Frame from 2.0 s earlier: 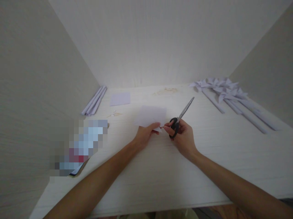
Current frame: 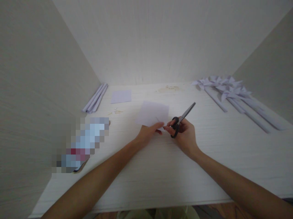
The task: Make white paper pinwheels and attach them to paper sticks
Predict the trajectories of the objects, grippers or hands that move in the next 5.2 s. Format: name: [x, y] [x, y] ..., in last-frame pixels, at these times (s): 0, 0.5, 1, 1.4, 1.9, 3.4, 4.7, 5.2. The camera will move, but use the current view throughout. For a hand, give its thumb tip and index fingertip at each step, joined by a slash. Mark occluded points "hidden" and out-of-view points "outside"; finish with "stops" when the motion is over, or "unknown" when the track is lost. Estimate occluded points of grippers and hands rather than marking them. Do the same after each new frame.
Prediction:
white paper square: [153, 114] [153, 114] [152, 114] [153, 114] [153, 114] [160, 111] [152, 113] [151, 113]
black-handled scissors: [180, 120] [180, 119] [181, 119] [181, 119] [181, 119] [189, 112] [179, 118] [179, 121]
left hand: [164, 122]/[163, 125] [163, 122]/[162, 124] [163, 122]/[162, 124] [164, 122]/[162, 124] [163, 122]/[162, 124] [156, 118]/[157, 118] [161, 120]/[157, 115] [160, 119]/[156, 115]
right hand: [165, 128]/[172, 126] [165, 127]/[172, 125] [165, 128]/[172, 124] [165, 128]/[172, 125] [165, 128]/[172, 125] [174, 118]/[179, 119] [164, 127]/[170, 124] [162, 130]/[169, 126]

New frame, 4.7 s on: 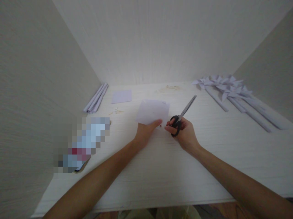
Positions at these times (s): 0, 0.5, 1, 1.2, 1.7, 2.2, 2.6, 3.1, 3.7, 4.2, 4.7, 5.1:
white paper square: [153, 113] [152, 112] [153, 113] [154, 112] [155, 113] [156, 113] [156, 113] [157, 114] [139, 109] stops
black-handled scissors: [180, 117] [180, 121] [181, 119] [181, 119] [180, 119] [180, 119] [180, 119] [181, 119] [172, 121] [167, 132] stops
left hand: [162, 119]/[158, 115] [161, 118]/[157, 114] [161, 119]/[158, 113] [162, 120]/[158, 115] [163, 120]/[159, 114] [163, 120]/[159, 115] [163, 120]/[159, 114] [166, 122]/[164, 120] [148, 110]/[146, 110] [147, 109]/[147, 109] [149, 110]/[149, 111] [149, 110]/[149, 111]
right hand: [165, 127]/[171, 124] [163, 130]/[171, 126] [164, 129]/[171, 125] [164, 128]/[171, 125] [165, 126]/[171, 124] [165, 126]/[171, 125] [165, 126]/[171, 125] [165, 125]/[172, 124] [163, 129]/[166, 129] [163, 139]/[173, 144] stops

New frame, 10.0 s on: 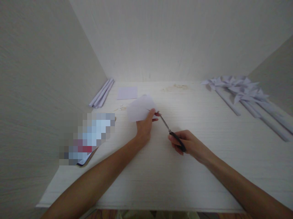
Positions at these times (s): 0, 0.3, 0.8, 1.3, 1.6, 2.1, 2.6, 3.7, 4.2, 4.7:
white paper square: [141, 108] [140, 109] [140, 109] [152, 113] [159, 114] [163, 115] [169, 108] [161, 114] [160, 113] [163, 114]
black-handled scissors: [170, 132] [170, 132] [170, 132] [182, 120] [184, 120] [185, 119] [196, 113] [183, 119] stops
left hand: [154, 109]/[156, 111] [154, 109]/[155, 111] [153, 108]/[156, 111] [164, 115]/[163, 116] [170, 119]/[169, 121] [172, 120]/[171, 121] [163, 113]/[162, 116] [169, 119]/[166, 116] [169, 118]/[165, 119] [172, 121]/[170, 122]
right hand: [166, 136]/[176, 148] [165, 136]/[174, 148] [165, 136]/[176, 149] [171, 126]/[172, 131] [172, 126]/[171, 128] [174, 125]/[175, 128] [183, 119]/[184, 122] [173, 127]/[174, 130] [171, 131]/[173, 129] [173, 126]/[176, 130]

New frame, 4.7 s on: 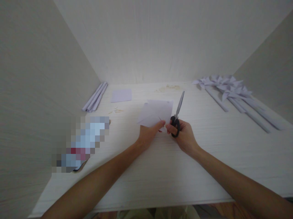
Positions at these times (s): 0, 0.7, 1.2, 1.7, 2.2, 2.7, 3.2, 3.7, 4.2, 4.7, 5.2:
white paper square: [156, 114] [157, 115] [154, 113] [139, 110] stops
black-handled scissors: [177, 116] [178, 117] [176, 116] [166, 132] stops
left hand: [165, 121]/[163, 122] [165, 121]/[164, 123] [162, 118]/[160, 119] [148, 110]/[147, 109] [147, 109]/[145, 109] [148, 110]/[148, 112] stops
right hand: [165, 125]/[169, 129] [166, 123]/[171, 131] [165, 124]/[168, 127] [161, 138]/[169, 146] [162, 139]/[170, 147] [162, 138]/[170, 147] [162, 138]/[171, 146] [162, 137]/[172, 147] [162, 139]/[173, 147] [162, 135]/[172, 146] [161, 136]/[171, 146]

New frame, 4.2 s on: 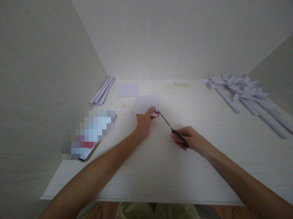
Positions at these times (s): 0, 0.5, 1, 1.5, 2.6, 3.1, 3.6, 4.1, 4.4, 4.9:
white paper square: [146, 105] [146, 105] [146, 105] [145, 105] [141, 108] [142, 107] [160, 110] [167, 112] [171, 110] [171, 111]
black-handled scissors: [173, 130] [173, 128] [173, 129] [172, 128] [168, 129] [168, 129] [183, 114] [187, 113] [199, 108] [202, 106]
left hand: [155, 107]/[155, 108] [156, 106]/[155, 106] [157, 107]/[156, 107] [157, 107]/[156, 108] [153, 108]/[154, 109] [153, 108]/[154, 109] [170, 116]/[168, 116] [161, 109]/[161, 108] [166, 112]/[165, 113] [173, 121]/[172, 119]
right hand: [168, 136]/[179, 145] [169, 132]/[178, 144] [168, 133]/[177, 144] [169, 133]/[178, 145] [163, 133]/[171, 145] [163, 133]/[171, 145] [174, 120]/[172, 127] [175, 122]/[178, 124] [185, 114]/[188, 117] [191, 109]/[193, 117]

